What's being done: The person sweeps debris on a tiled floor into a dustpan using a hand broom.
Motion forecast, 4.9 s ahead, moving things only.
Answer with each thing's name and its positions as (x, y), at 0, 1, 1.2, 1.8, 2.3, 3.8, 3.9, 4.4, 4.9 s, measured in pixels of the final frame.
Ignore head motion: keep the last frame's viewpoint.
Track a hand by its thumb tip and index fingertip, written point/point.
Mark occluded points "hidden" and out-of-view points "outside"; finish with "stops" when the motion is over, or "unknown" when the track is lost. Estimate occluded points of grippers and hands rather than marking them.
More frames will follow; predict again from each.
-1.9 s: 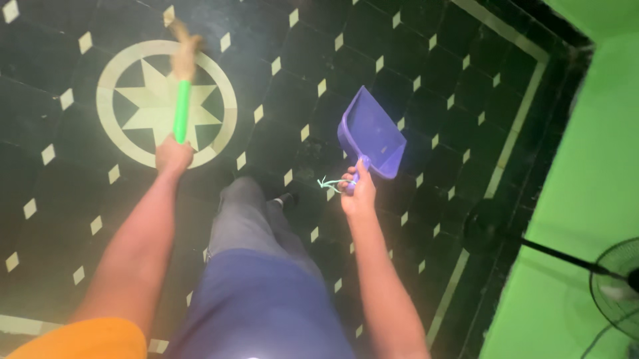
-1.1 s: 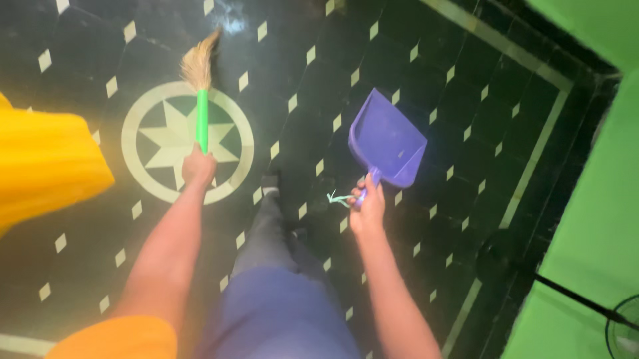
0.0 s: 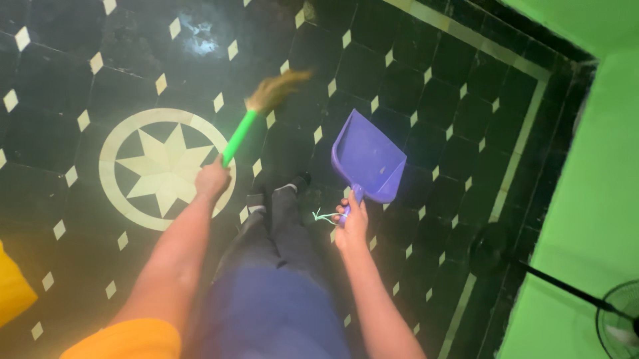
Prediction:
green-handled straw broom: (248, 120) (277, 59) (233, 19) (294, 14) outside outside outside outside outside
purple plastic dustpan: (368, 160) (411, 53) (411, 44) (401, 32) (410, 23) outside outside outside outside
left hand: (226, 169)/(218, 155) (258, 96)/(251, 90) (234, 74)/(223, 72) (274, 53)/(268, 45) (219, 31)/(202, 22) outside outside outside outside
right hand: (352, 193)/(352, 189) (387, 98)/(387, 101) (388, 86)/(388, 90) (373, 73)/(373, 80) (379, 62)/(378, 70) outside outside outside outside

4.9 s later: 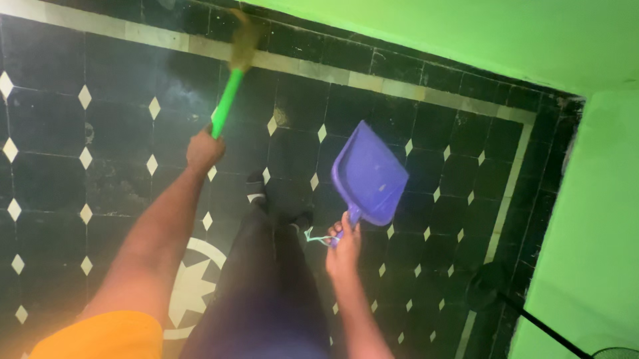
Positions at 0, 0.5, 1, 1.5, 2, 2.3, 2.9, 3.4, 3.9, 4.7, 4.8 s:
green-handled straw broom: (235, 79) (134, 72) (151, 140) (116, 169) (89, 208) (122, 232) (18, 253) (66, 256) (13, 206) (1, 167) (31, 158)
purple plastic dustpan: (369, 177) (361, 167) (334, 166) (315, 185) (318, 221) (284, 227) (200, 250) (172, 265) (158, 240) (159, 139) (139, 124)
left hand: (221, 136)/(210, 124) (161, 113)/(152, 110) (153, 200)/(142, 189) (141, 229)/(125, 223) (121, 258)/(111, 260) (125, 286)/(115, 283) (53, 295)/(52, 293) (73, 301)/(69, 296) (33, 273)/(26, 261) (28, 235)/(20, 231) (44, 226)/(35, 220)
right hand: (345, 215)/(346, 212) (340, 208)/(341, 205) (316, 210)/(317, 208) (300, 231)/(301, 227) (305, 264)/(306, 257) (277, 269)/(279, 263) (201, 299)/(206, 291) (171, 316)/(178, 306) (158, 290)/(167, 281) (160, 196)/(169, 190) (147, 188)/(157, 182)

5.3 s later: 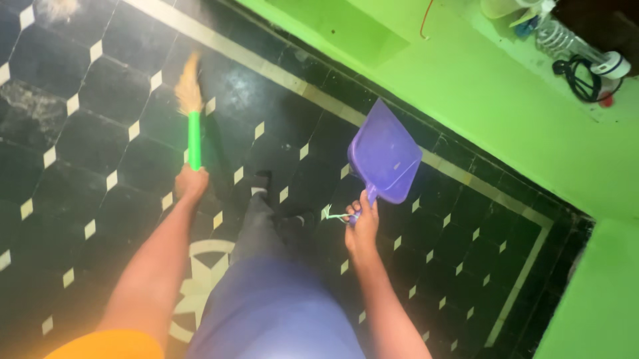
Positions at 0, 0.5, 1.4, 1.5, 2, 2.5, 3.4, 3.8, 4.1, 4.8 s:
green-handled straw broom: (194, 119) (256, 115) (278, 80) (263, 78) (189, 114) (145, 136) (163, 174) (192, 220) (153, 235) (161, 215)
purple plastic dustpan: (384, 155) (371, 143) (389, 151) (391, 157) (368, 142) (343, 142) (359, 203) (344, 216) (334, 220) (287, 222)
left hand: (202, 170)/(193, 169) (237, 152)/(228, 147) (264, 110)/(264, 114) (253, 108)/(253, 113) (182, 181)/(170, 169) (156, 186)/(145, 185) (179, 225)/(169, 221) (184, 275)/(175, 266) (161, 276)/(153, 275) (152, 260)/(148, 251)
right hand: (364, 195)/(363, 191) (348, 183)/(349, 180) (360, 189)/(361, 190) (363, 192)/(364, 191) (347, 181)/(346, 179) (328, 186)/(327, 185) (344, 241)/(344, 239) (332, 254)/(332, 252) (322, 262)/(323, 257) (275, 267)/(277, 263)

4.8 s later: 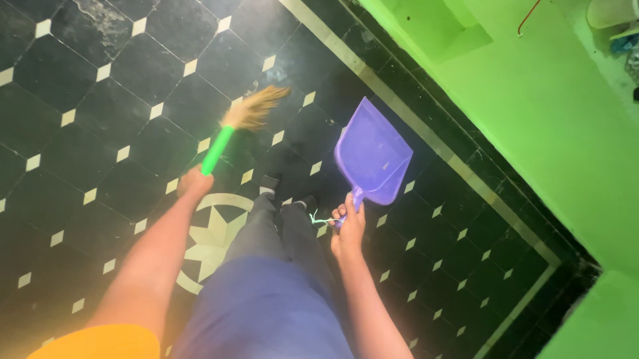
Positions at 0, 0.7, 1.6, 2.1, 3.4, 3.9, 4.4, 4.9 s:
green-handled straw broom: (226, 134) (198, 154) (165, 188) (160, 201) (82, 279) (14, 230) (77, 266) (104, 230)
purple plastic dustpan: (372, 155) (358, 147) (335, 179) (345, 209) (222, 207) (229, 220) (216, 237) (259, 263)
left hand: (208, 175)/(204, 166) (171, 209)/(164, 193) (158, 231)/(154, 223) (149, 268)/(138, 254) (72, 326)/(71, 324) (34, 302)/(22, 292) (68, 309)/(66, 305) (95, 313)/(94, 316)
right hand: (350, 196)/(349, 195) (337, 192)/(337, 193) (327, 213)/(327, 212) (334, 238)/(333, 235) (217, 253)/(219, 253) (224, 263)/(226, 265) (211, 281)/(214, 280) (246, 302)/(247, 301)

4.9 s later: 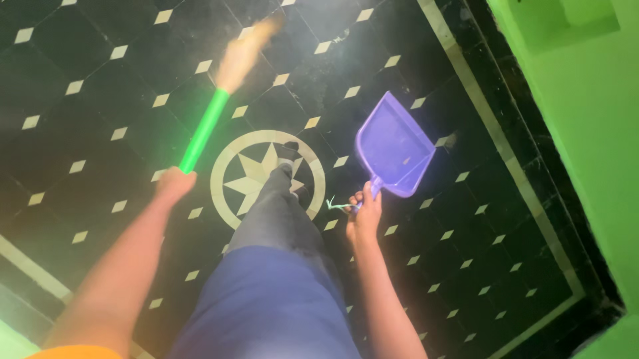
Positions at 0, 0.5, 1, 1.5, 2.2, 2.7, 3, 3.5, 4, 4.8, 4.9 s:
green-handled straw broom: (220, 98) (192, 80) (214, 153) (113, 108) (73, 90) (99, 160) (57, 125) (83, 209) (39, 138) (102, 162) (99, 152)
purple plastic dustpan: (393, 147) (392, 165) (354, 148) (311, 151) (280, 150) (264, 138) (251, 139) (221, 139) (242, 164) (254, 181) (254, 183)
left hand: (192, 175)/(186, 180) (192, 139)/(181, 142) (186, 198)/(181, 192) (96, 183)/(90, 175) (63, 155)/(54, 147) (49, 216)/(46, 201) (47, 192)/(39, 182) (67, 265)/(66, 261) (50, 212)/(41, 205) (98, 218)/(90, 208) (94, 221)/(87, 209)
right hand: (368, 185)/(366, 186) (365, 203)/(364, 204) (332, 201)/(335, 195) (285, 198)/(291, 194) (253, 198)/(260, 194) (236, 187)/(243, 185) (226, 191)/(234, 186) (203, 193)/(213, 186) (227, 219)/(235, 210) (237, 233)/(244, 226) (236, 233)/(242, 227)

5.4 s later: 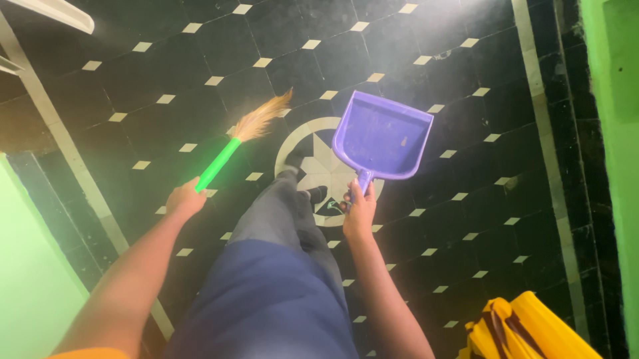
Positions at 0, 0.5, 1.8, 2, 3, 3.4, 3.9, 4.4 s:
green-handled straw broom: (233, 145) (193, 88) (159, 128) (172, 109) (154, 72) (143, 106) (135, 112) (167, 133)
purple plastic dustpan: (381, 138) (369, 144) (285, 114) (281, 113) (265, 113) (265, 126) (262, 151) (260, 206)
left hand: (202, 191)/(196, 177) (167, 158)/(158, 141) (132, 173)/(125, 184) (149, 147)/(143, 156) (132, 121)/(124, 122) (100, 172)/(95, 176) (112, 167)/(105, 175) (169, 164)/(166, 163)
right hand: (353, 182)/(357, 178) (333, 181)/(337, 178) (255, 162)/(262, 159) (249, 164)/(259, 159) (235, 164)/(245, 159) (232, 173)/(243, 167) (228, 203)/(239, 196) (227, 254)/(239, 246)

